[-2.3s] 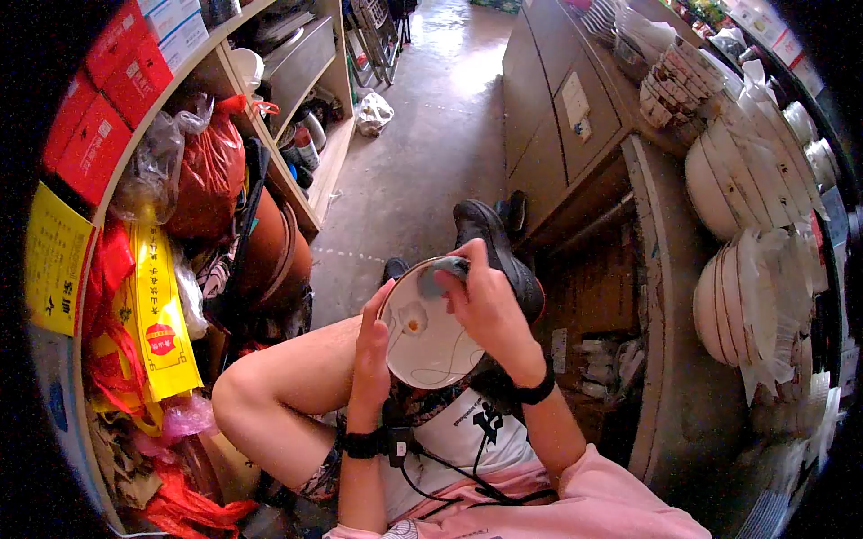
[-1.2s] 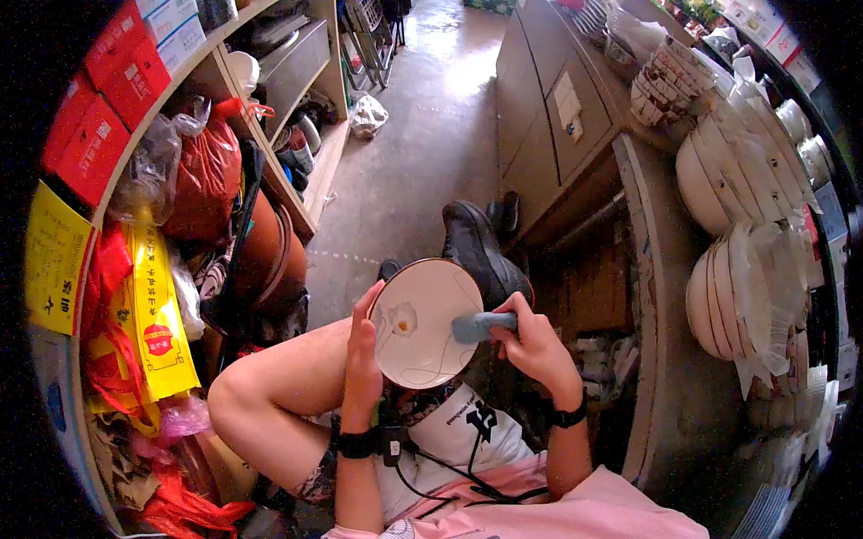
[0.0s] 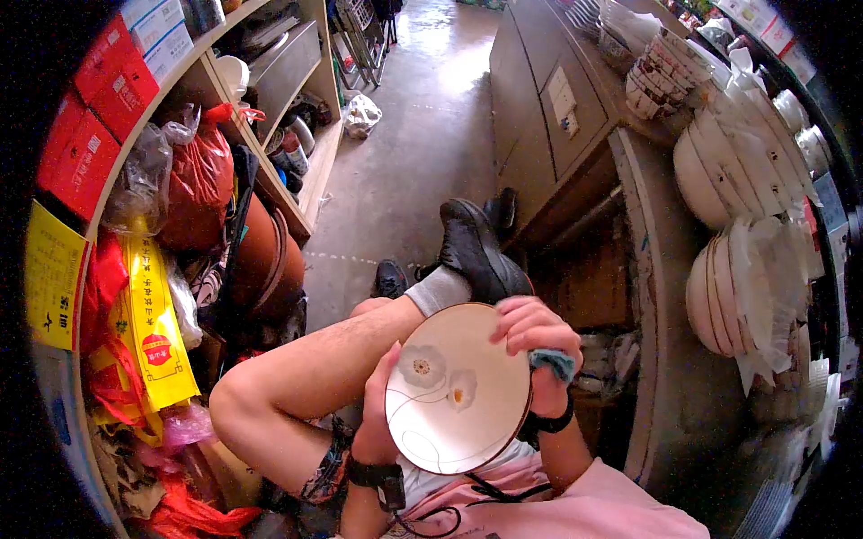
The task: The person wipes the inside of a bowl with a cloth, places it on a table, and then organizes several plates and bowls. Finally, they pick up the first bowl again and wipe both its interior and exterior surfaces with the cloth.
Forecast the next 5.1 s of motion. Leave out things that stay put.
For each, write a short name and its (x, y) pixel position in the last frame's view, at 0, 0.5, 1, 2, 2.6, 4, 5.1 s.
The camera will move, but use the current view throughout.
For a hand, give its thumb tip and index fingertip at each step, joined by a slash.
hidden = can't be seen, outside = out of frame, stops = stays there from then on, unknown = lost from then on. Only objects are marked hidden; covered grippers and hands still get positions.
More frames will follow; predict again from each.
white floral bowl with dark rim: (457, 388) (427, 389) (412, 378) (418, 367) (418, 365) (433, 358) (443, 365)
blue-gray cloth: (552, 362) (503, 305) (482, 326) (475, 334) (478, 319) hidden (494, 369)
left hand: (397, 344)/(436, 337) (312, 377)/(344, 409) (336, 372)/(305, 357) (335, 341)/(357, 375) (342, 343)/(352, 337) (360, 344)/(382, 368) (382, 353)/(395, 376)
right hand: (524, 368)/(511, 333) (503, 298)/(477, 300) (503, 290)/(464, 278) (474, 310)/(462, 270) (447, 320)/(451, 310) (469, 303)/(465, 306) (475, 300)/(466, 307)

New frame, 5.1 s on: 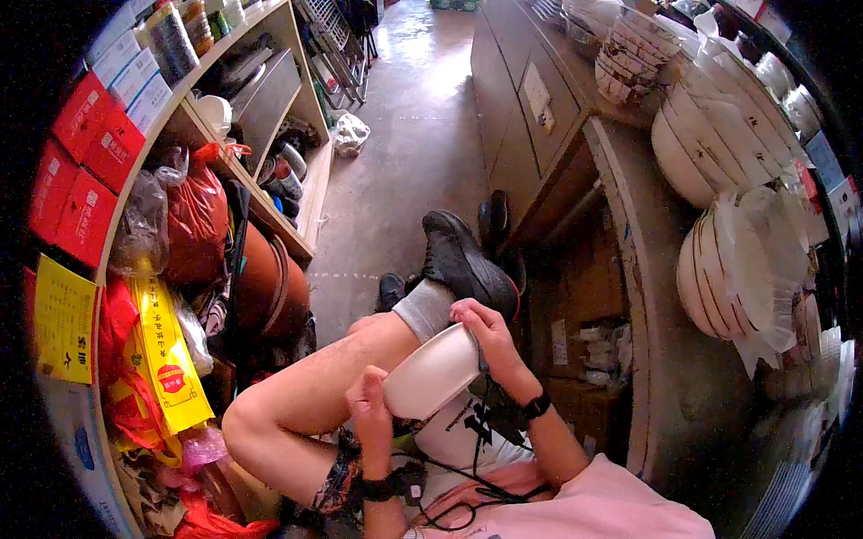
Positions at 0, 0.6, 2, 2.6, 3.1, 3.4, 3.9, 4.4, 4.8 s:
white floral bowl with dark rim: (433, 373) (427, 382) (429, 380) (431, 378) (416, 367) (408, 384) (422, 407) (431, 388) (611, 239)
blue-gray cloth: (484, 373) (441, 337) (440, 342) (453, 326) (479, 314) (479, 324) (502, 420) (492, 419) (685, 409)
left hand: (372, 366)/(389, 387) (404, 353)/(401, 381) (430, 368)/(418, 364) (421, 368)/(411, 377) (368, 371)/(377, 379) (333, 384)/(355, 375) (351, 388)/(369, 373) (348, 379)/(366, 364) (339, 381)/(359, 360)
right hand: (459, 309)/(451, 316) (424, 347)/(427, 340) (421, 349)/(417, 334) (435, 321)/(429, 309) (468, 297)/(460, 296) (460, 314)/(450, 310) (478, 448)/(466, 438) (465, 429)/(458, 395) (633, 381)/(674, 314)

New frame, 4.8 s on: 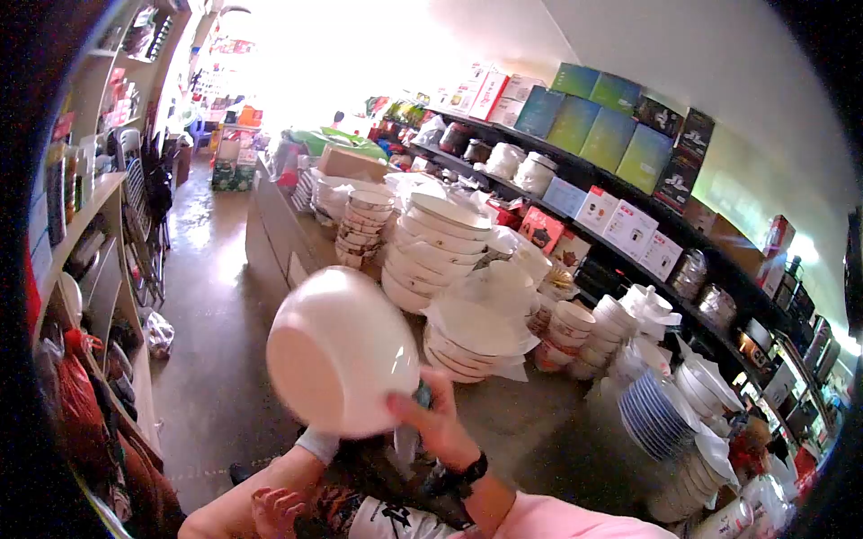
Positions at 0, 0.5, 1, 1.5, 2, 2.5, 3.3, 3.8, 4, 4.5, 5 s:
white floral bowl with dark rim: (343, 353) (479, 231) (484, 308) (462, 329) stops
blue-gray cloth: (419, 400) (530, 301) (499, 336) (483, 388) outside (509, 493) hidden hidden hidden hidden hidden
left hand: (248, 520)/(252, 504) (264, 504)/(268, 487) (255, 507)/(258, 489) (248, 501)/(248, 485) (245, 508)/(253, 493) (245, 510)/(254, 495) (250, 507)/(257, 491) stops
right hand: (379, 400)/(384, 368) (491, 291)/(500, 274) (485, 336)/(491, 326) (471, 347)/(466, 334) unknown

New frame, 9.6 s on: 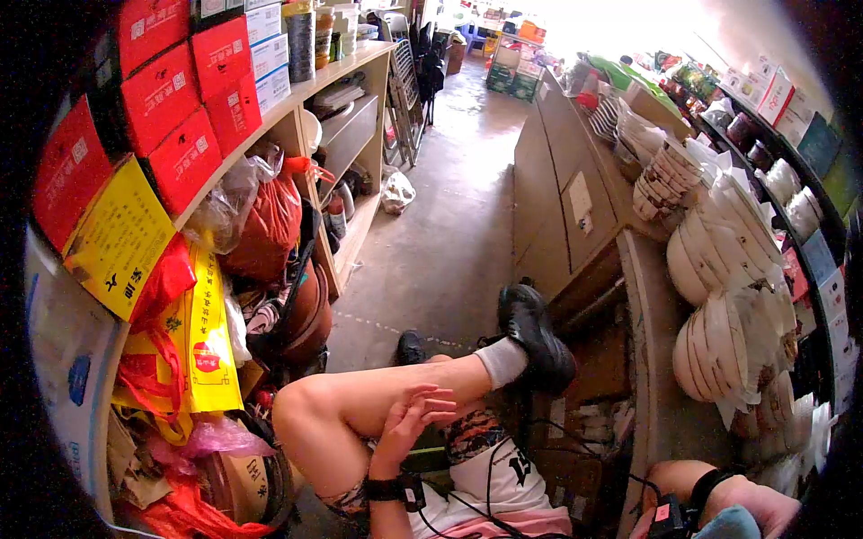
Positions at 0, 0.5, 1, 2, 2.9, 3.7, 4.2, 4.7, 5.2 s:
blue-gray cloth: (731, 524) (735, 519) (749, 518) (750, 519) (738, 516) (739, 512) (734, 523) (716, 530) (715, 528)

